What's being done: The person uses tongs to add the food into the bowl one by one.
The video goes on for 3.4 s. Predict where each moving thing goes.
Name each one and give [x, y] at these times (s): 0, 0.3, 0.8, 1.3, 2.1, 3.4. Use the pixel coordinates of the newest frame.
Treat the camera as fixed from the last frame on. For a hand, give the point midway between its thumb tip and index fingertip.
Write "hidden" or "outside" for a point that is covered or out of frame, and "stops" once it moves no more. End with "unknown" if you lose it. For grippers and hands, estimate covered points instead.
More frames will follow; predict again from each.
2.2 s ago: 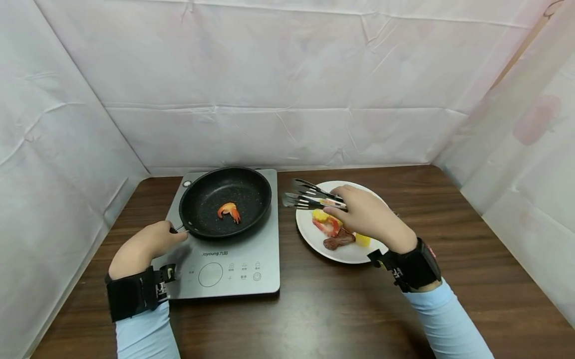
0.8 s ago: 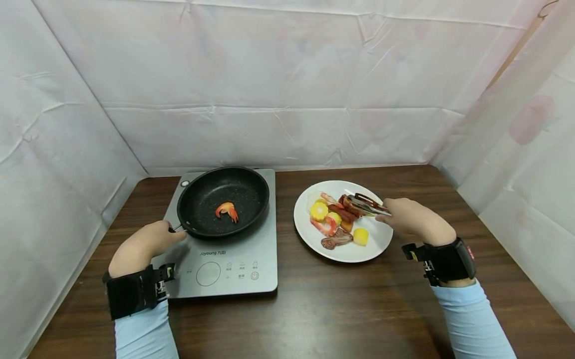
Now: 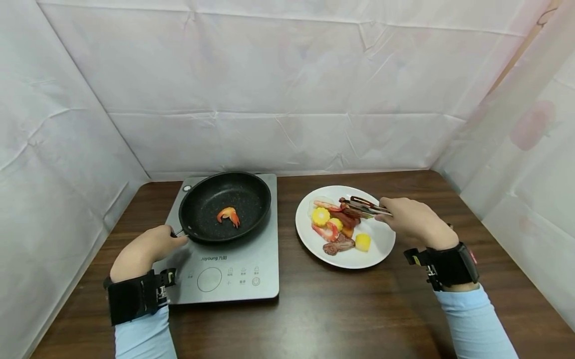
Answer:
metal tongs: [371, 208] [370, 207] [363, 202] [354, 197] [331, 196] hidden
reddish-brown chicken wing: [353, 208] [352, 207] [344, 202] [330, 196] [309, 196] hidden
right hand: [379, 217] [377, 212] [370, 207] [358, 203] [337, 201] unknown

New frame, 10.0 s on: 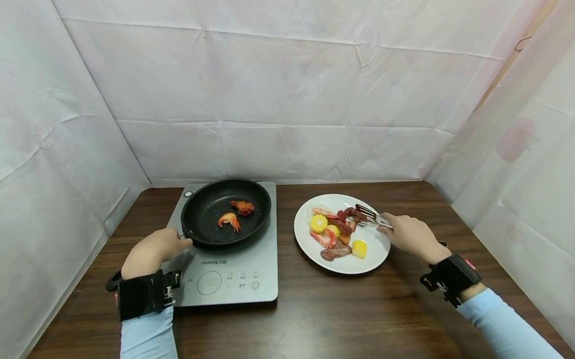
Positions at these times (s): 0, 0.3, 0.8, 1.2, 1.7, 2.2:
metal tongs: [377, 219] [379, 220] [380, 216] [376, 211] [362, 205] hidden
dark brown meat slab: [358, 215] [359, 215] [358, 211] [354, 205] [341, 201] hidden
right hand: [380, 224] [383, 225] [383, 221] [380, 217] [364, 211] unknown

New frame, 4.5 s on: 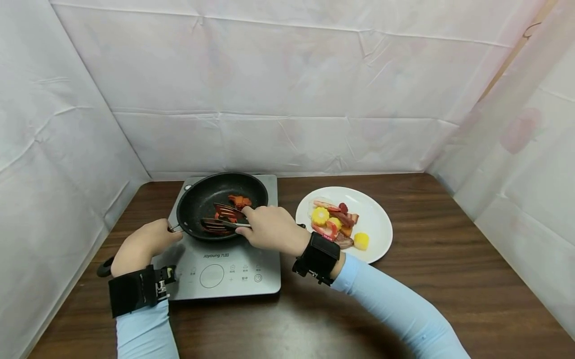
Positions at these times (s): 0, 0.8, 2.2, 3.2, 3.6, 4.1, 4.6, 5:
metal tongs: [231, 220] [232, 221] [299, 225] [374, 239] [381, 248] [380, 252] stops
right hand: [238, 224] [238, 224] [303, 232] [378, 245] [383, 255] [383, 260] stops

